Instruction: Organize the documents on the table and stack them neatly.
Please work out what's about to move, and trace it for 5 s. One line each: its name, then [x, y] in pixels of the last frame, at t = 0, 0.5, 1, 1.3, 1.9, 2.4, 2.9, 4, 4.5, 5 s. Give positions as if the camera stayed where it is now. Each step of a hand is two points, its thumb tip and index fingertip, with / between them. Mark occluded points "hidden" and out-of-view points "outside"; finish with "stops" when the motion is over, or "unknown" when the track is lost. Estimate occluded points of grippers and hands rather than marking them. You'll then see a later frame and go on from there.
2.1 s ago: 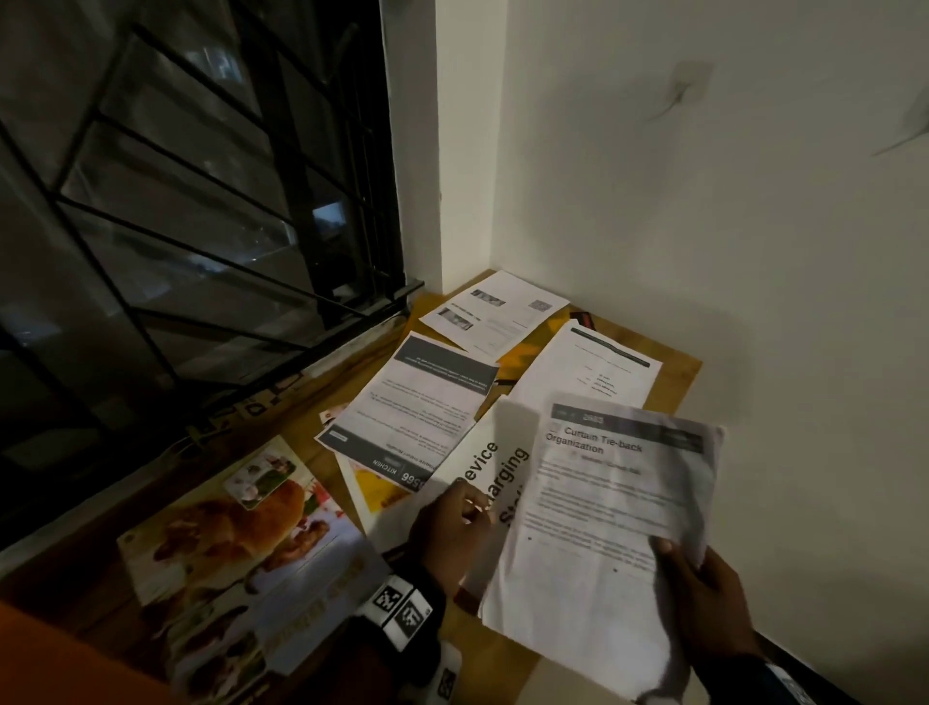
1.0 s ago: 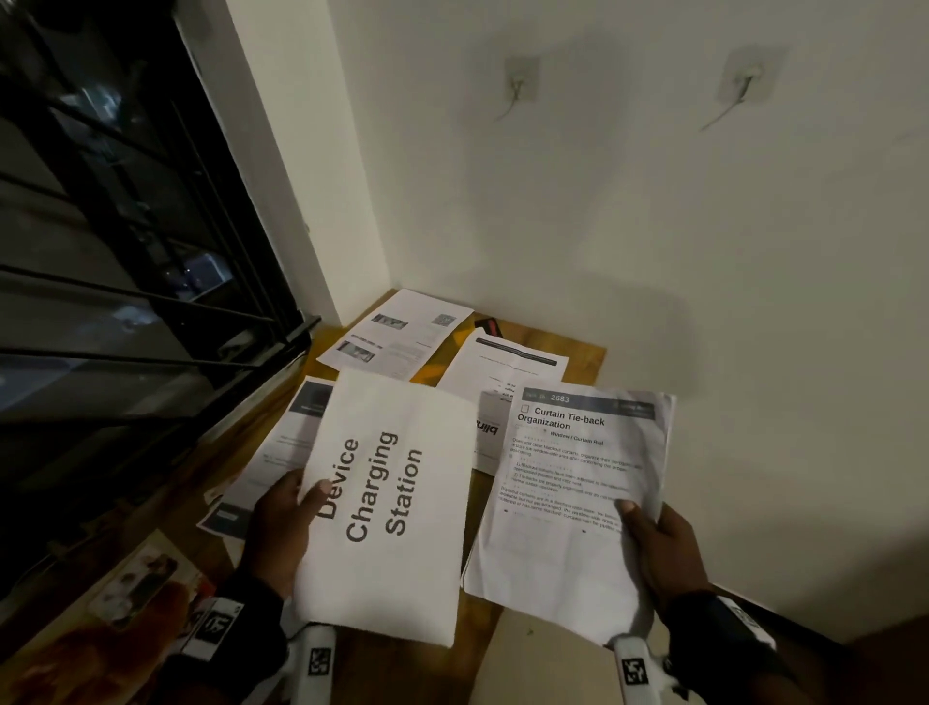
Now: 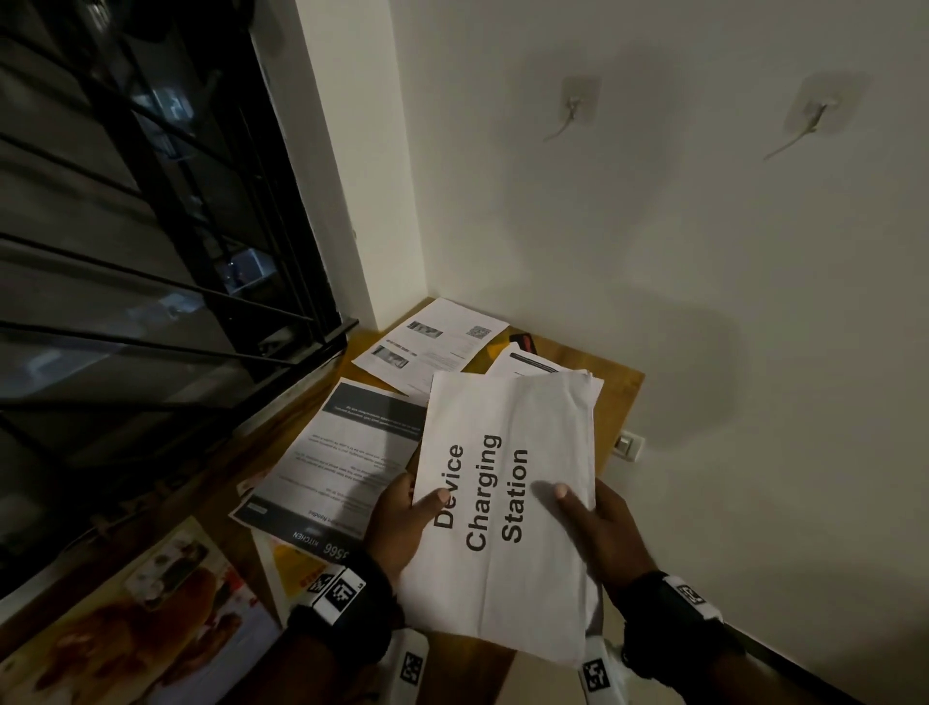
stack of printed papers: [508, 509] [474, 444] [470, 453] [473, 460] [639, 509] [603, 514] [603, 524] [581, 494] [524, 496] [414, 504]
"Device Charging Station" sheet: [501, 509] [471, 447] [470, 452] [473, 458] [639, 508] [602, 514] [602, 524] [580, 494] [525, 489] hidden
"3566 Kitchen" sheet: [334, 468] [334, 468] [334, 468] [334, 468] [341, 458] [334, 453] [386, 525] [351, 502] [409, 546] [412, 505]
left hand: [446, 492]/[447, 476] [418, 466]/[409, 436] [417, 481]/[404, 453] [415, 484]/[412, 457] [403, 496]/[356, 463] [362, 488]/[359, 475] [325, 549]/[321, 567] [266, 484]/[270, 475] [342, 475]/[348, 468] [330, 470]/[337, 470]
right hand: [557, 479]/[548, 470] [512, 455]/[510, 447] [505, 465]/[500, 460] [513, 455]/[505, 455] [671, 524]/[683, 524] [639, 528]/[650, 530] [634, 541]/[640, 538] [621, 506]/[622, 510] [525, 503]/[515, 501] [463, 507]/[459, 496]

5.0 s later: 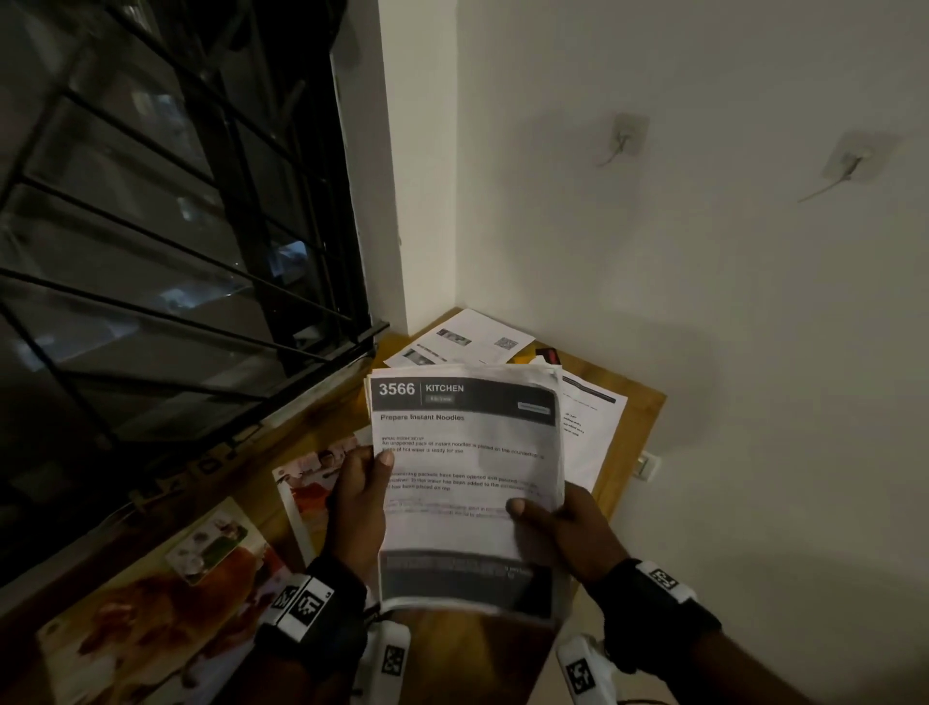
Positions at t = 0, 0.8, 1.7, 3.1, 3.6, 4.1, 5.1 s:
stack of printed papers: [467, 494] [477, 476] [642, 477] [614, 487] [608, 489] [628, 449] [647, 369]
"3566 Kitchen" sheet: [467, 494] [482, 476] [661, 461] [623, 468] [618, 471] [640, 433] [653, 349]
"blinkit" sheet: [588, 424] [588, 424] [562, 410] [515, 437] [523, 422] [519, 369] [561, 391]
left hand: [389, 456]/[394, 457] [422, 475]/[415, 457] [535, 450]/[500, 426] [476, 416]/[447, 392] [521, 493]/[488, 458] [454, 359]/[448, 355] [502, 349]/[500, 342]
right hand: [515, 499]/[509, 490] [523, 489]/[513, 482] [684, 471]/[675, 466] [649, 473]/[644, 477] [643, 476]/[639, 481] [666, 440]/[660, 438] [641, 384]/[630, 386]

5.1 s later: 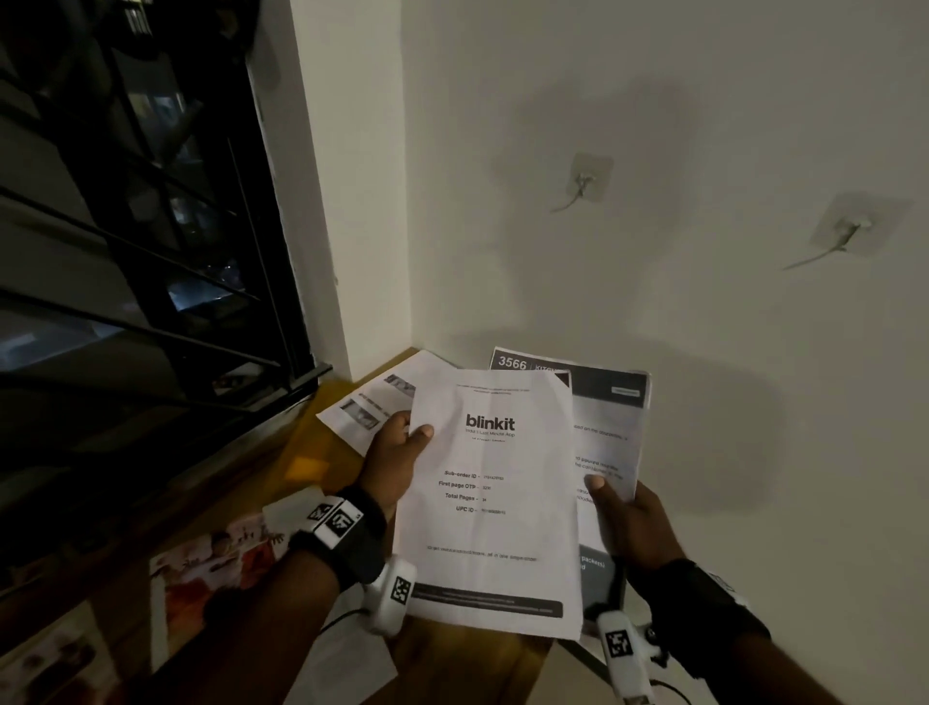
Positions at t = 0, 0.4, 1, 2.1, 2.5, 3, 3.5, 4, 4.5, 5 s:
stack of printed papers: [602, 458] [509, 496] [508, 462] [543, 474] [571, 482] [570, 483] [547, 499] [527, 527] [537, 521] [563, 494]
"3566 Kitchen" sheet: [602, 451] [537, 367] hidden hidden hidden hidden hidden hidden hidden hidden
"blinkit" sheet: [488, 497] [500, 503] [508, 462] [543, 474] [571, 481] [571, 482] [547, 498] [527, 526] [538, 520] [563, 494]
sheet with photos and QR code: [377, 404] [377, 404] [377, 404] [409, 396] [411, 402] [415, 402] [408, 475] [405, 469] [419, 447] [437, 435]
left hand: [431, 426]/[433, 414] [439, 437]/[434, 425] [449, 463]/[446, 437] [431, 443]/[423, 437] [398, 466]/[395, 448] [383, 515]/[384, 471] [320, 489]/[322, 492] [368, 481]/[357, 457] [390, 485]/[379, 461] [381, 410]/[386, 394]
right hand: [594, 478]/[583, 477] [536, 487]/[543, 464] [532, 482]/[537, 459] [575, 480]/[575, 478] [601, 492]/[607, 496] [600, 493]/[601, 499] [574, 506]/[574, 513] [555, 531]/[564, 538] [572, 531]/[580, 532] [597, 500]/[600, 503]

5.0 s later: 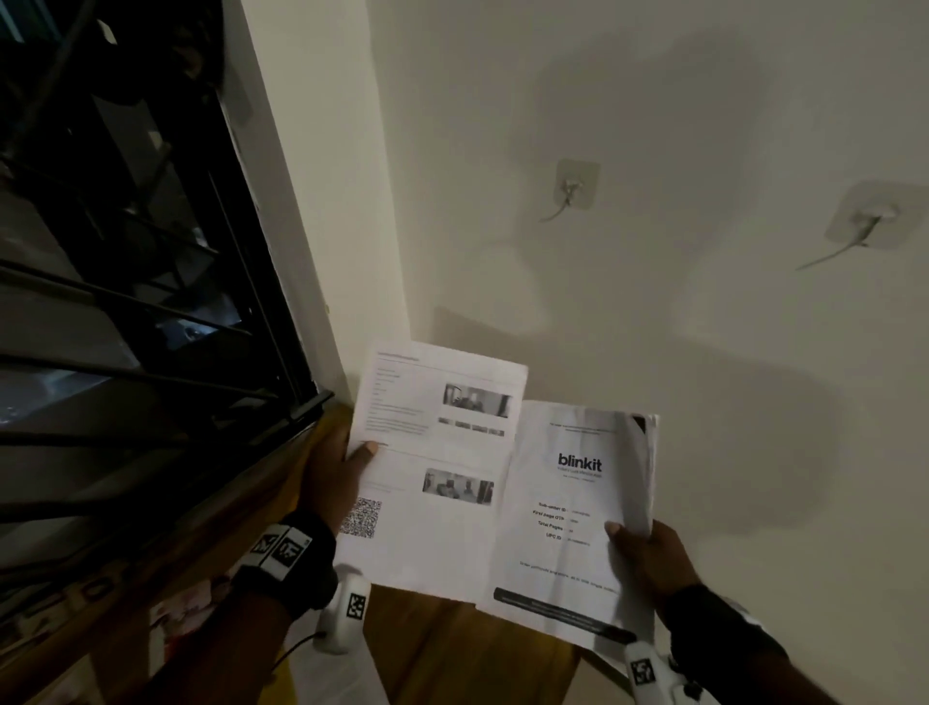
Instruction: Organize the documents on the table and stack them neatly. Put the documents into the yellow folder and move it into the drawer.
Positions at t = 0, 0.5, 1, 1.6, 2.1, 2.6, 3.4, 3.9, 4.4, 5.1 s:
stack of printed papers: [573, 520] [506, 538] [492, 468] [493, 473] [483, 479] outside outside outside stops
sheet with photos and QR code: [431, 468] [499, 541] [492, 470] [495, 473] [483, 478] outside outside outside stops
translucent yellow folder: [360, 481] [360, 481] [360, 481] [360, 481] [360, 481] [360, 481] [360, 481] [360, 481] [402, 467] [405, 472]
left hand: [372, 445]/[377, 427] [436, 507]/[444, 502] [438, 488]/[426, 463] [457, 487]/[450, 464] unknown
right hand: [609, 527]/[613, 529] [557, 507]/[537, 513] [526, 479]/[526, 459] [527, 465]/[527, 445] [538, 590]/[531, 576] [293, 661]/[282, 637] outside [453, 524]/[454, 533] [471, 480]/[475, 459] [444, 420]/[446, 409]

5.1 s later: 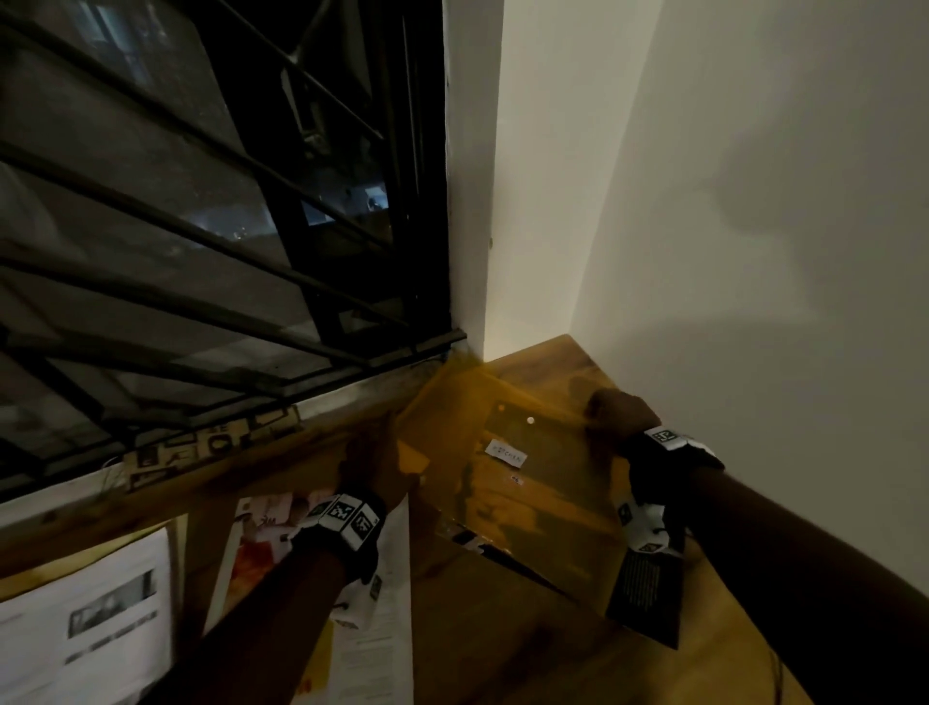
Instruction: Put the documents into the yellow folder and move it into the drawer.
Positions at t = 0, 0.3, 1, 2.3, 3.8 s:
stack of printed papers: [84, 625] [84, 625] [84, 625] [84, 625] outside
sheet with photos and QR code: [84, 625] [84, 625] [84, 625] [84, 625] outside
translucent yellow folder: [515, 477] [520, 475] [499, 496] outside outside
left hand: [424, 473]/[388, 420] [399, 439]/[375, 395] [415, 502]/[401, 450] outside [18, 628]/[11, 564]
right hand: [585, 428]/[590, 413] [610, 402]/[609, 412] [597, 461]/[599, 432] outside outside

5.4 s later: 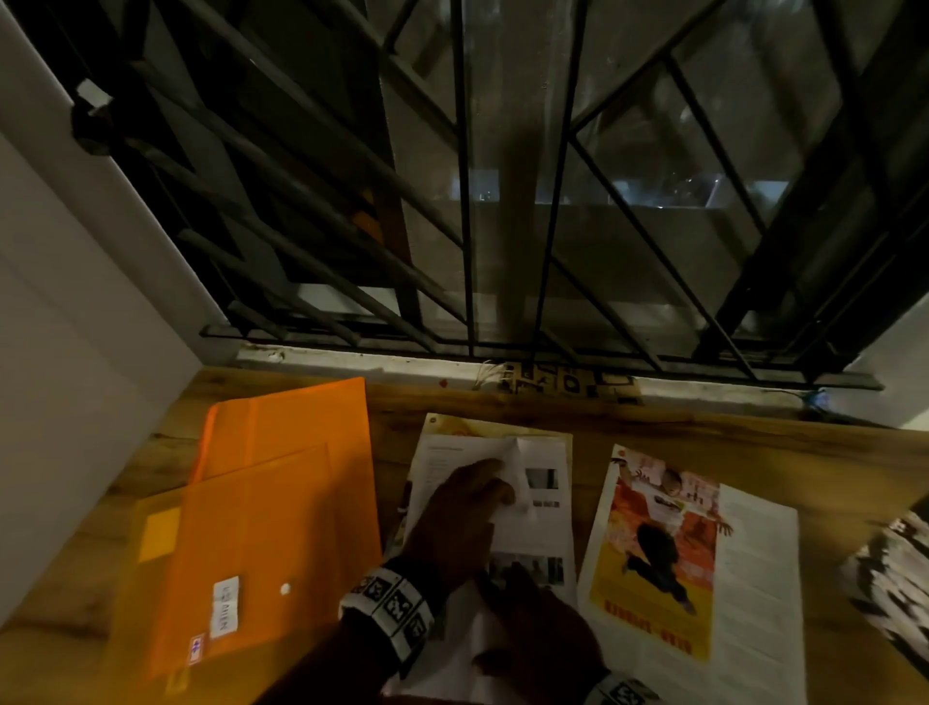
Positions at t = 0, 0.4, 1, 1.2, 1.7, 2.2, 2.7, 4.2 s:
stack of printed papers: [486, 560] [484, 556] [485, 556] [484, 557] [499, 562] [502, 579] [464, 529] [410, 702]
sheet with photos and QR code: [486, 560] [484, 556] [485, 556] [484, 557] [499, 562] [502, 579] [464, 529] [410, 702]
translucent yellow folder: [232, 596] [232, 596] [232, 596] [232, 596] [232, 596] [232, 596] [232, 596] [234, 629]
left hand: [490, 518]/[507, 499] [455, 459]/[453, 428] [455, 459]/[457, 435] [455, 458]/[461, 435] [491, 511]/[476, 443] [446, 514]/[452, 475] [391, 525]/[387, 478] outside/[250, 644]
right hand: [472, 658]/[475, 556] [474, 658]/[475, 561] [472, 663]/[472, 558] [475, 665]/[473, 558] [472, 657]/[475, 557] [488, 611]/[494, 565] [520, 494]/[517, 481] [452, 598]/[444, 559]

